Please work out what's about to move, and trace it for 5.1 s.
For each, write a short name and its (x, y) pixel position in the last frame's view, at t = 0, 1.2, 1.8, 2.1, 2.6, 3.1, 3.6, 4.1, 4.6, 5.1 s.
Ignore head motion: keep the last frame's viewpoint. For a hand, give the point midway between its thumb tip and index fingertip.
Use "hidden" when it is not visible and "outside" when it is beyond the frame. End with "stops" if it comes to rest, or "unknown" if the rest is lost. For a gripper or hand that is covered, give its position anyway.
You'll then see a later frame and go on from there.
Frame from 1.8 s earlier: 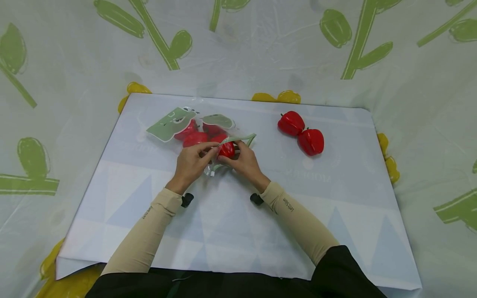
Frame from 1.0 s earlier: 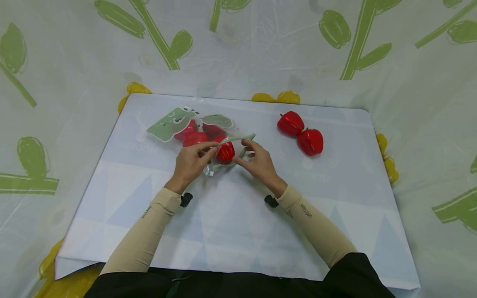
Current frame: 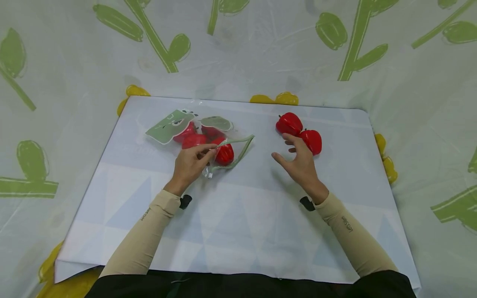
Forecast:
red toy bell pepper: (310, 142) (310, 142) (308, 142) (309, 142) (308, 148) (307, 153) (282, 164) (260, 171) (248, 171) (241, 170)
right hand: (277, 146) (314, 144) stops

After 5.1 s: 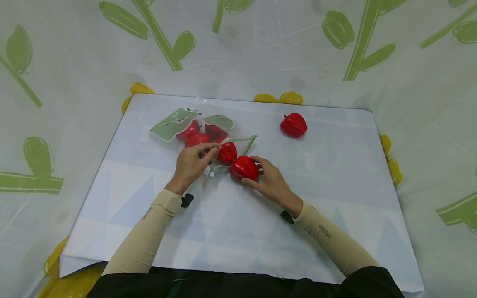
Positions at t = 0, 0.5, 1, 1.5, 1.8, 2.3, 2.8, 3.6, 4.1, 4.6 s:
red toy bell pepper: (244, 169) (243, 163) (239, 155) (236, 152) (234, 151) stops
right hand: (245, 169) (244, 164) (239, 157) (236, 152) (233, 150) (230, 149) (229, 149) (250, 148) (292, 132) (299, 125)

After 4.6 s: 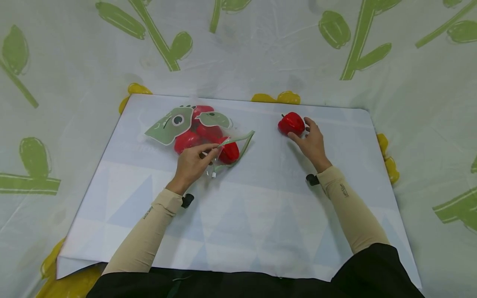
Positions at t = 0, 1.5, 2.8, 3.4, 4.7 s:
red toy bell pepper: (291, 125) (293, 127) (273, 164) (258, 166) (253, 165)
right hand: (296, 125) (298, 127) (277, 165) (261, 167) (256, 164)

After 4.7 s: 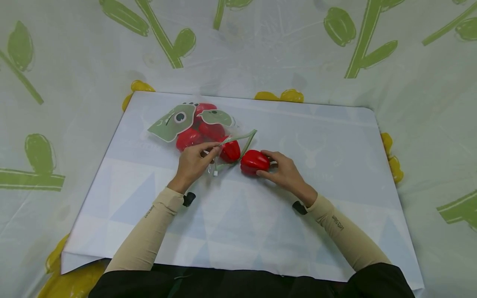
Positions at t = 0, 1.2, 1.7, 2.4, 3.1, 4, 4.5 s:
red toy bell pepper: (255, 163) (239, 155) (234, 153) (228, 150) (223, 150) (220, 150) (216, 152)
right hand: (258, 163) (242, 156) (235, 153) (225, 150) (221, 150) (224, 154) (249, 148)

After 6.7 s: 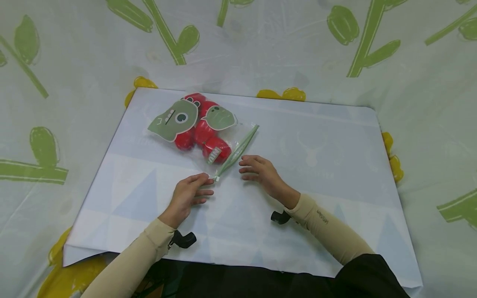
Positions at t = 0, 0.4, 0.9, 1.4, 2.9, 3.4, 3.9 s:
left hand: (205, 176) (206, 174) (209, 172) (209, 173) (212, 172) stops
right hand: (242, 160) (232, 166) (224, 173) (214, 179) (216, 174) stops

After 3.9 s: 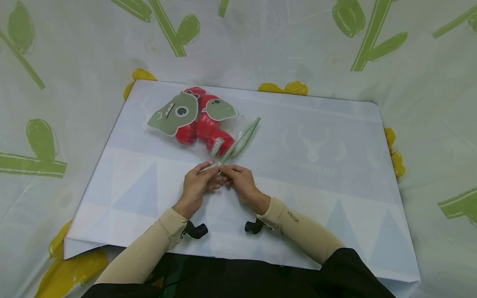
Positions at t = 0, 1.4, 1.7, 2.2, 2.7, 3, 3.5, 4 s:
left hand: (213, 165) (213, 172) (212, 174) (211, 177) stops
right hand: (218, 168) (235, 150) (243, 140) (257, 124) (259, 121) (259, 125) (259, 133) (259, 133)

